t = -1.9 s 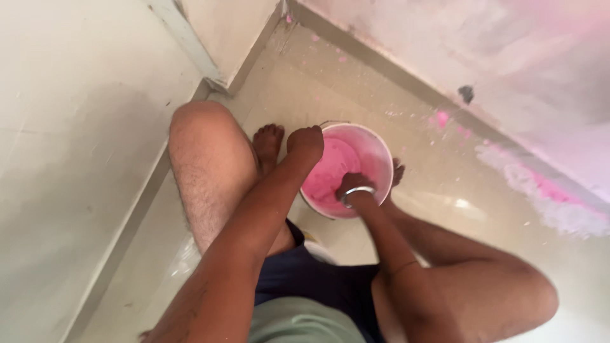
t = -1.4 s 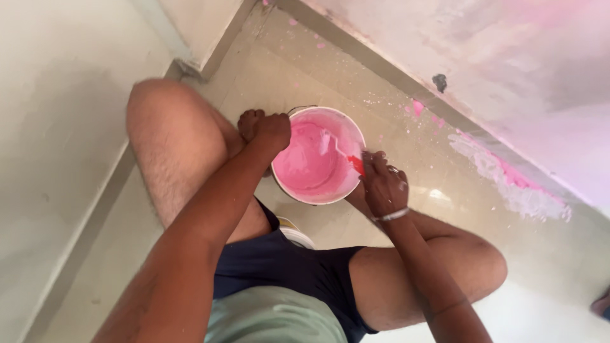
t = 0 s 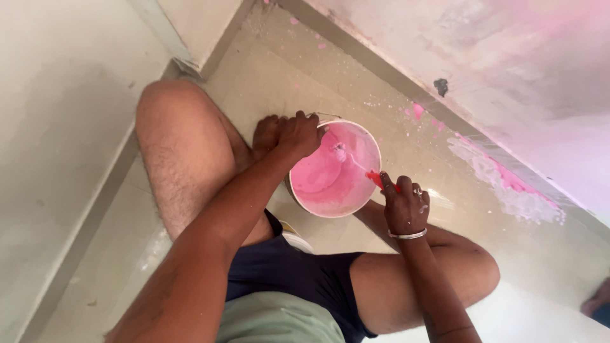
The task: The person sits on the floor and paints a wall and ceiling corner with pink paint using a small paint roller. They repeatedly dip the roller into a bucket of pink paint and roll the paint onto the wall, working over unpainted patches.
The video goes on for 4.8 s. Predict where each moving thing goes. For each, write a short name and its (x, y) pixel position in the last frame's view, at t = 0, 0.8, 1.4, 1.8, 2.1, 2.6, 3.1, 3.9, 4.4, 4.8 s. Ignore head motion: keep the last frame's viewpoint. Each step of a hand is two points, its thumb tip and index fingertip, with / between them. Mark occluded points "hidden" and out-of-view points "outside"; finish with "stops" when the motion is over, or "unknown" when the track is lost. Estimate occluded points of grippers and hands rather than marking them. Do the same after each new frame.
small paint roller with red handle: (362, 169) (353, 166) (357, 171) (354, 166) (353, 165) (390, 136) (511, 93) outside (466, 56) (520, 91)
white bucket of pink paint: (334, 169) (316, 166) (315, 165) (317, 164) (316, 164) (316, 159) (315, 155) (310, 152) (318, 155) (317, 156)
left hand: (327, 128)/(314, 122) (309, 125)/(293, 119) (307, 124)/(291, 126) (308, 122)/(294, 119) (307, 122)/(294, 116) (307, 113)/(292, 110) (304, 112)/(290, 113) (304, 107)/(292, 104) (307, 107)/(296, 100) (310, 111)/(302, 105)
right hand: (387, 192)/(384, 174) (377, 190)/(374, 172) (377, 187)/(374, 176) (373, 187)/(375, 169) (376, 184)/(375, 168) (409, 165)/(391, 164) (504, 113)/(483, 105) outside (449, 46)/(442, 51) (504, 83)/(495, 84)

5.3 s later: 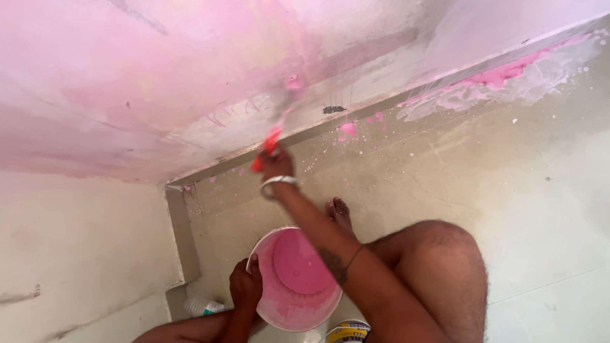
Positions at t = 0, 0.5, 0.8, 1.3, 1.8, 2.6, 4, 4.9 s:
small paint roller with red handle: (278, 126) (297, 121) (370, 81) (347, 102) (317, 121) (349, 111) (327, 126) (378, 99)
right hand: (258, 146)/(263, 145) (278, 137)/(283, 136) (353, 88)/(350, 89) (330, 113)/(335, 109) (302, 135)/(312, 127) (335, 118)/(337, 118) (315, 134)/(314, 136) (373, 97)/(365, 105)

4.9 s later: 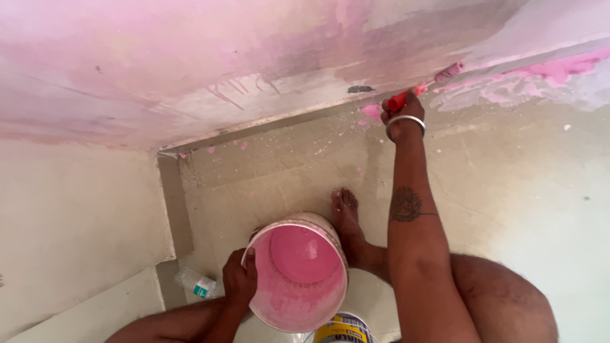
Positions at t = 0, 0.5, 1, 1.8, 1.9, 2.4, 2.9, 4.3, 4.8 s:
small paint roller with red handle: (420, 88) (422, 83) (334, 239) (286, 301) (285, 293) (285, 291) (286, 288) (308, 328) (307, 337)
white bucket of pink paint: (295, 273) (295, 285) (292, 301) outside outside (297, 323) (298, 319) (278, 311) (276, 311)
left hand: (251, 250)/(251, 252) (251, 258)/(247, 259) (243, 275)/(243, 273) (230, 329)/(230, 319) (239, 328)/(235, 316) (252, 297)/(253, 292) (256, 294)/(256, 290) (229, 291)/(234, 289) (227, 291)/(231, 289)
right hand: (415, 85)/(402, 93) (423, 78)/(411, 91) (361, 265)/(357, 276) (291, 308)/(279, 298) (291, 297)/(284, 287) (320, 308)/(320, 298) (282, 296)/(280, 283) outside/(324, 329) outside/(327, 340)

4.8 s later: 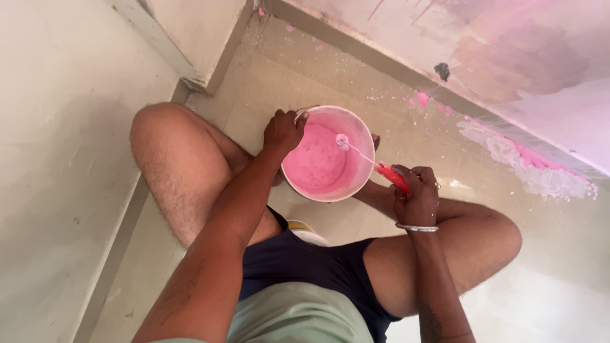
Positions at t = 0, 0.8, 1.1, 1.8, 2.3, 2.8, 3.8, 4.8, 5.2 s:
small paint roller with red handle: (374, 164) (368, 172) (371, 175) (381, 184) (386, 178) (381, 179) (388, 179) (374, 176) (377, 174)
white bucket of pink paint: (327, 153) (325, 153) (335, 159) (345, 166) (341, 163) (339, 162) (346, 165) (325, 157) (323, 157)
left hand: (309, 112)/(296, 119) (306, 118)/(292, 118) (317, 123)/(302, 128) (334, 128)/(317, 131) (328, 125)/(312, 132) (321, 125)/(305, 133) (335, 127)/(319, 129) (311, 114)/(295, 124) (309, 116)/(293, 124)
right hand: (397, 188)/(397, 166) (395, 190)/(389, 171) (394, 196)/(392, 178) (408, 205)/(404, 189) (416, 199)/(407, 183) (410, 200)/(400, 183) (416, 202)/(409, 187) (399, 194)/(394, 182) (401, 196)/(395, 182)

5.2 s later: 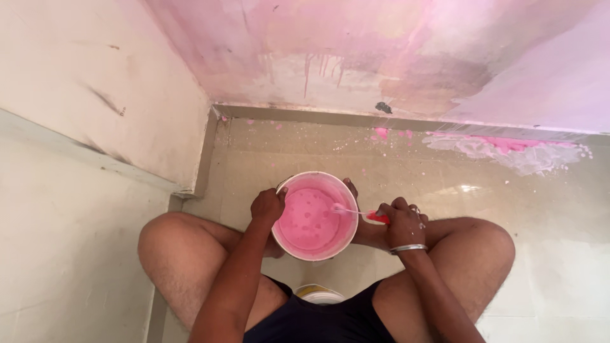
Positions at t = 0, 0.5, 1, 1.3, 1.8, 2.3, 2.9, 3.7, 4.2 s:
small paint roller with red handle: (362, 213) (361, 151) (303, 90) (292, 68) (347, 84) (310, 70) (335, 73) (379, 90) (408, 98)
left hand: (288, 186)/(278, 197) (284, 154)/(272, 138) (250, 75)/(248, 79) (225, 60)/(225, 65) (233, 58)/(233, 63) (231, 59)/(231, 62) (244, 62)/(243, 68) (264, 64)/(262, 68) (277, 64)/(273, 68)
right hand: (391, 225)/(380, 215) (368, 181)/(364, 180) (306, 121)/(310, 107) (298, 96)/(302, 84) (349, 108)/(355, 97) (317, 93)/(320, 78) (345, 98)/(348, 83) (383, 113)/(387, 97) (413, 120)/(418, 104)

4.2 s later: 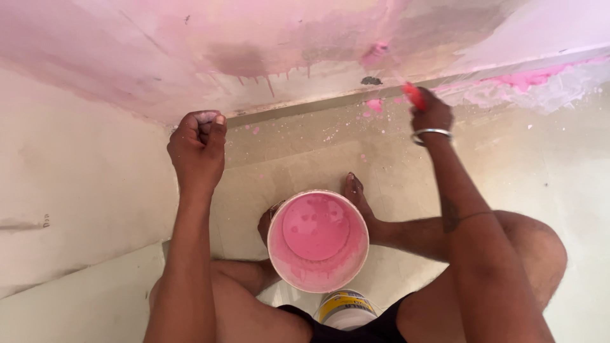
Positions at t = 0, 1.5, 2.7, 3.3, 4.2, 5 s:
small paint roller with red handle: (402, 80) (426, 76) (378, 88) (365, 78) (369, 58) (401, 49)
left hand: (221, 117)/(218, 119) (229, 113)/(226, 117) (237, 109)/(233, 112) (233, 108)/(231, 112) (235, 111)/(234, 113) (239, 121)/(238, 124)
right hand: (413, 108)/(416, 85) (425, 101)/(435, 86) (394, 108)/(395, 93) (386, 99)/(383, 81) (388, 90)/(388, 68) (387, 84)/(390, 73)

